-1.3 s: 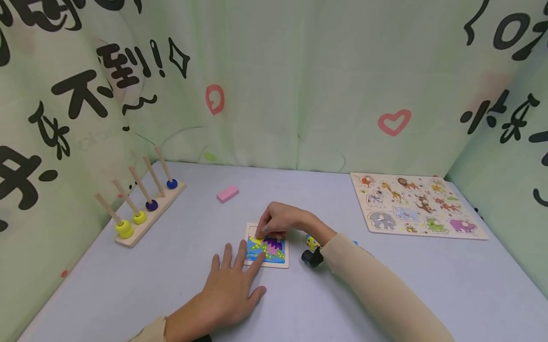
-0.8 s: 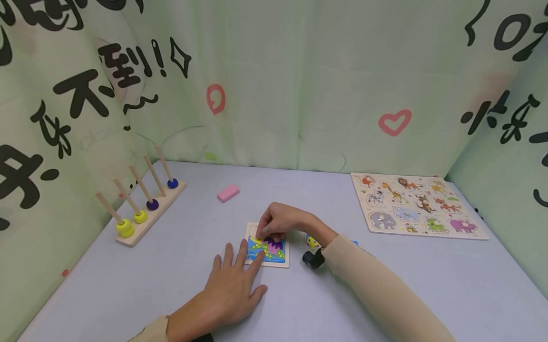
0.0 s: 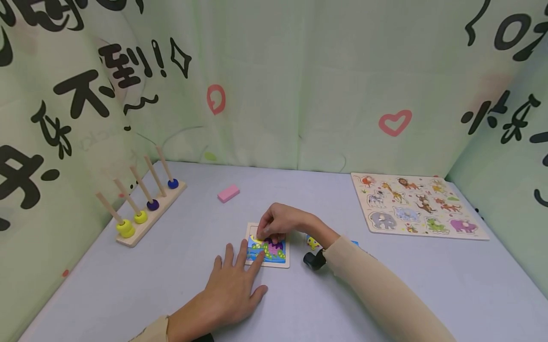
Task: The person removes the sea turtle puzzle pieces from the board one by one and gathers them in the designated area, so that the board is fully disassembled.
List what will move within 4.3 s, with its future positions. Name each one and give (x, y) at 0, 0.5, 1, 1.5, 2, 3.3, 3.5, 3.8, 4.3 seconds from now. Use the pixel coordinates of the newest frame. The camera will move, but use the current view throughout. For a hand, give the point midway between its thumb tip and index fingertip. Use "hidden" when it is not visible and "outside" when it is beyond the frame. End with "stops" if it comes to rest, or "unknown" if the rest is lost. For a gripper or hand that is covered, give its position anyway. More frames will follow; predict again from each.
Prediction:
yellow and blue turtle puzzle piece: (256, 243) (257, 243) (258, 242) (259, 238) (276, 237) (315, 258) stops
right hand: (267, 236) (268, 235) (268, 236) (270, 232) (288, 232) (326, 251) stops

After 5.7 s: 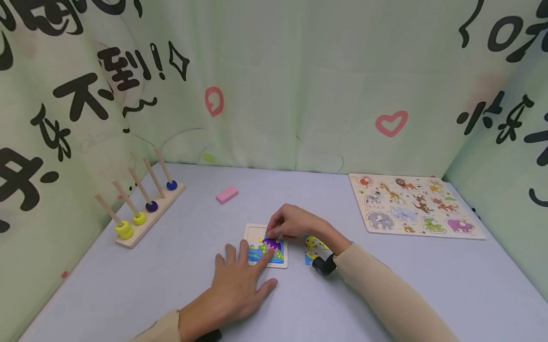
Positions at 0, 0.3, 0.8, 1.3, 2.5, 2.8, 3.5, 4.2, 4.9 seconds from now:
purple, pink and green turtle puzzle piece: (267, 245) (267, 246) (267, 245) (267, 245) (267, 243) (267, 243) (266, 243) (267, 239) (301, 247)
right hand: (276, 235) (275, 234) (275, 235) (275, 234) (274, 233) (273, 233) (273, 233) (276, 229) (309, 237)

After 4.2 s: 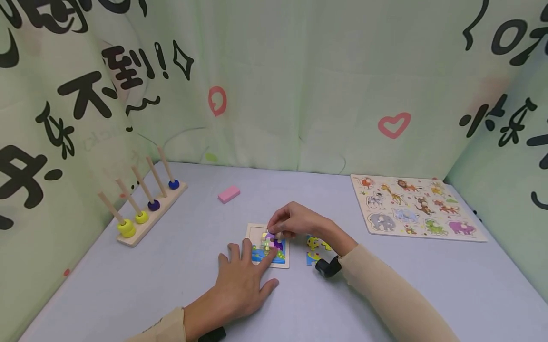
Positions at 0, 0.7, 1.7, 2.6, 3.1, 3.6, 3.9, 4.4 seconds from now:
purple, pink and green turtle puzzle piece: (269, 239) (303, 247) (334, 259) stops
right hand: (277, 230) (311, 237) (341, 250) (340, 251) (340, 251) (340, 252) (339, 251) (322, 247)

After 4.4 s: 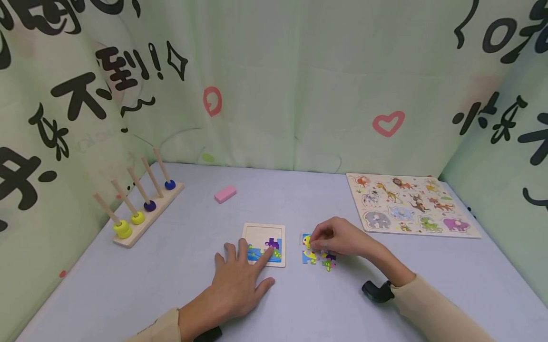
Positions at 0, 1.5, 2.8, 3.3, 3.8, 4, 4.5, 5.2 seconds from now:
purple and blue turtle puzzle piece: (275, 243) (274, 244) (274, 243) (274, 243) (281, 245) (288, 246) (316, 252) (347, 261)
right hand: (318, 245) (287, 240) (286, 239) (288, 239) (294, 239) (301, 240) (327, 248) (358, 255)

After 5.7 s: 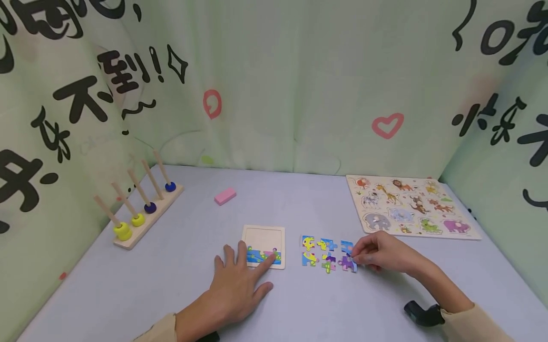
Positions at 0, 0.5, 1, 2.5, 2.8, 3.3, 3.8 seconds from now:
left hand: (281, 268) (281, 267) (281, 267) (278, 271) (276, 277) (277, 295) (286, 295)
right hand: (359, 259) (359, 258) (359, 259) (314, 247) (294, 244) (266, 244) (258, 244)

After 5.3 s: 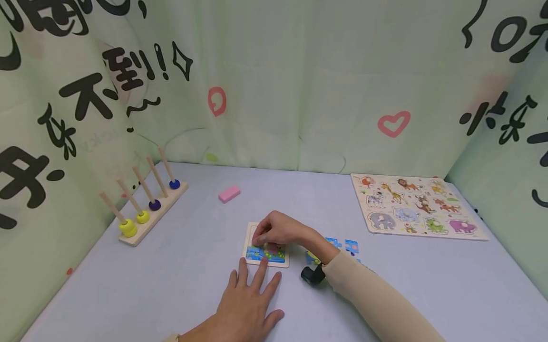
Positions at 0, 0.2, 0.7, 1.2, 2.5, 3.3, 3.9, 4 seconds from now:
blue water-pattern puzzle piece: (254, 254) (254, 254) (254, 253) (261, 250) (316, 275) stops
right hand: (263, 243) (263, 243) (263, 243) (270, 238) (324, 263) stops

